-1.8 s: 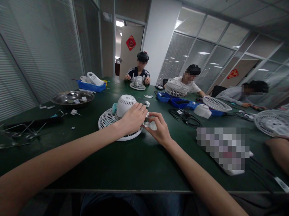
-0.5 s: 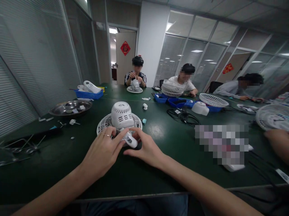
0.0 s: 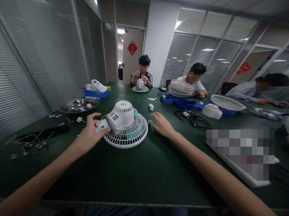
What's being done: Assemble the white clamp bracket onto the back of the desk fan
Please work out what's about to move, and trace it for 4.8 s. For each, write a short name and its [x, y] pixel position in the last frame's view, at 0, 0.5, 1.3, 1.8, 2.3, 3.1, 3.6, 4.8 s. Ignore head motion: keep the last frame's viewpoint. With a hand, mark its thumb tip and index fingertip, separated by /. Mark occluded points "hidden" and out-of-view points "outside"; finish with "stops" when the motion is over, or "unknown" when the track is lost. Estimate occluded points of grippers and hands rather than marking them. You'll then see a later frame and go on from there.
white desk fan head with grille and neck bracket: [125, 123] [121, 124] [115, 153] [117, 153] [120, 131] [135, 120] stops
small white plastic clamp piece: [151, 107] [151, 107] [149, 106] [151, 109] [154, 120] [160, 125] [162, 125] [159, 120]
left hand: [110, 126]/[101, 115] [105, 124]/[101, 121] [82, 156]/[86, 151] [84, 155]/[83, 146] [103, 134]/[97, 131] [120, 122]/[119, 122] [120, 124]/[118, 129] [119, 119]/[118, 120]
right hand: [151, 122]/[149, 118] [148, 121]/[148, 119] [148, 111]/[147, 109] [153, 110]/[154, 108] [156, 121]/[155, 117] [159, 128]/[159, 119] [164, 123]/[163, 121] [161, 120]/[161, 118]

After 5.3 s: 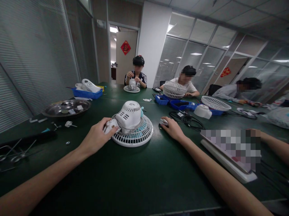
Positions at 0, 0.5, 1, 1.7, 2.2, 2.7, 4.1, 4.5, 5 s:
white desk fan head with grille and neck bracket: [131, 123] [131, 124] [129, 123] [123, 120] stops
small white plastic clamp piece: [163, 122] hidden hidden [158, 130] stops
small teal knob: [142, 108] hidden hidden hidden [171, 131] [169, 134] hidden [150, 135] [151, 135]
small dark metal fastener: hidden hidden hidden [158, 130] hidden hidden hidden [146, 135] [132, 136]
left hand: [118, 128]/[114, 123] [118, 128]/[115, 124] [117, 128]/[113, 121] [109, 125]/[102, 119] [98, 124]/[97, 119] [98, 124]/[98, 118] [98, 116]/[102, 114] [101, 116]/[103, 118] [102, 120]/[102, 114]
right hand: [161, 125]/[161, 119] [146, 112]/[144, 107] [146, 114]/[145, 111] [171, 124]/[169, 119] [164, 130]/[163, 125] [162, 136]/[158, 128] [145, 142]/[144, 136] [147, 137]/[146, 128] [133, 140]/[132, 138]

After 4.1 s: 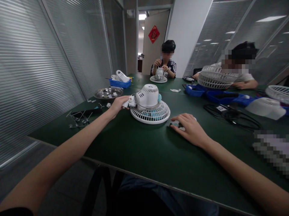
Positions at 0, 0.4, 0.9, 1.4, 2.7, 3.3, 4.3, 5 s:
small dark metal fastener: hidden [173, 122] [159, 120] hidden hidden hidden hidden hidden
left hand: [130, 98]/[133, 98] [133, 99]/[133, 101] [133, 102]/[133, 98] [134, 101]/[135, 103] [146, 118]/[146, 118] [146, 118]/[139, 112] [142, 118]/[138, 112] [140, 118]/[140, 112]
right hand: [172, 127]/[171, 122] [174, 124]/[174, 116] [160, 122]/[159, 121] [136, 119]/[137, 112] [151, 113]/[151, 113] [152, 114]/[152, 113] [150, 119]/[146, 112] [149, 119]/[147, 111]

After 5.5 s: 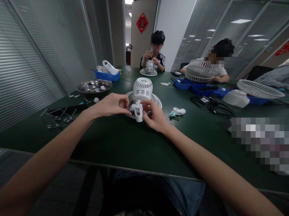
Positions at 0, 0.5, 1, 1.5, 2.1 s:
left hand: [132, 115]/[127, 108] [134, 115]/[132, 109] [135, 105]/[133, 107] [137, 112]/[136, 115] [139, 104]/[132, 116]
right hand: [144, 113]/[141, 105] [143, 113]/[141, 104] [145, 108]/[145, 107] [146, 108]/[145, 107] [147, 105]/[148, 105]

